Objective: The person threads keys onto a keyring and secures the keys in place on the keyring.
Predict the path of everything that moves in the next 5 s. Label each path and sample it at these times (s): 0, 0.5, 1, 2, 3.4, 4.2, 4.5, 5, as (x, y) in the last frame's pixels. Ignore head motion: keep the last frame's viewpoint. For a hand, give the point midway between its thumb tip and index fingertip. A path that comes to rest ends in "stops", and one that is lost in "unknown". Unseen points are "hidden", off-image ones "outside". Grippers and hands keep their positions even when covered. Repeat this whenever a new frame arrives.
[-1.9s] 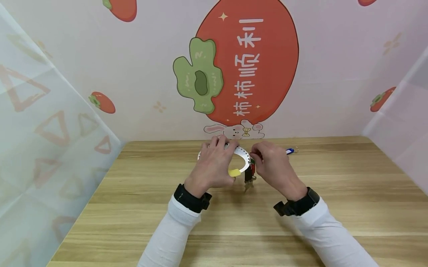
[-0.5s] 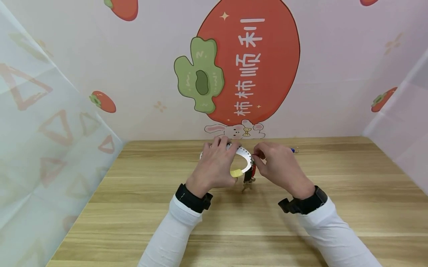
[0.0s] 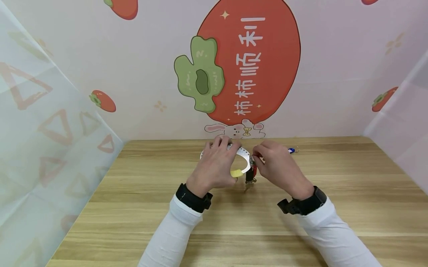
left hand: (235, 162) (235, 162) (236, 159) (235, 155) (234, 154) (238, 161) (239, 165) (237, 162)

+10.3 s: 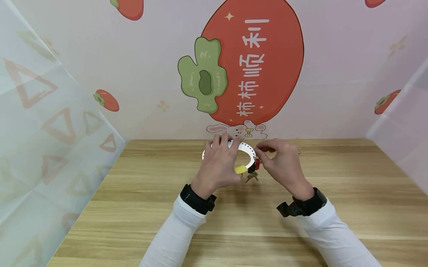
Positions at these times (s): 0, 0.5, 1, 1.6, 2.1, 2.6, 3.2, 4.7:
key with blue tag: hidden hidden (292, 155) (292, 155) (292, 155) (292, 155) (292, 155) (283, 151)
right hand: (253, 149) (254, 151) (254, 154) (254, 155) (264, 153) (285, 151) (299, 148) (283, 137)

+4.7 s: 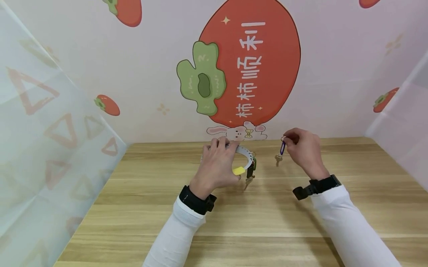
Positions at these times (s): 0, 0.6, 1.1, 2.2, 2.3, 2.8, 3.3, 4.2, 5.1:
key with blue tag: (282, 151) (271, 159) (274, 161) (267, 160) (266, 161) (265, 161) (262, 164) (262, 167) (261, 167)
right hand: (282, 138) (269, 146) (267, 148) (263, 148) (262, 148) (263, 149) (261, 151) (257, 157) (257, 159)

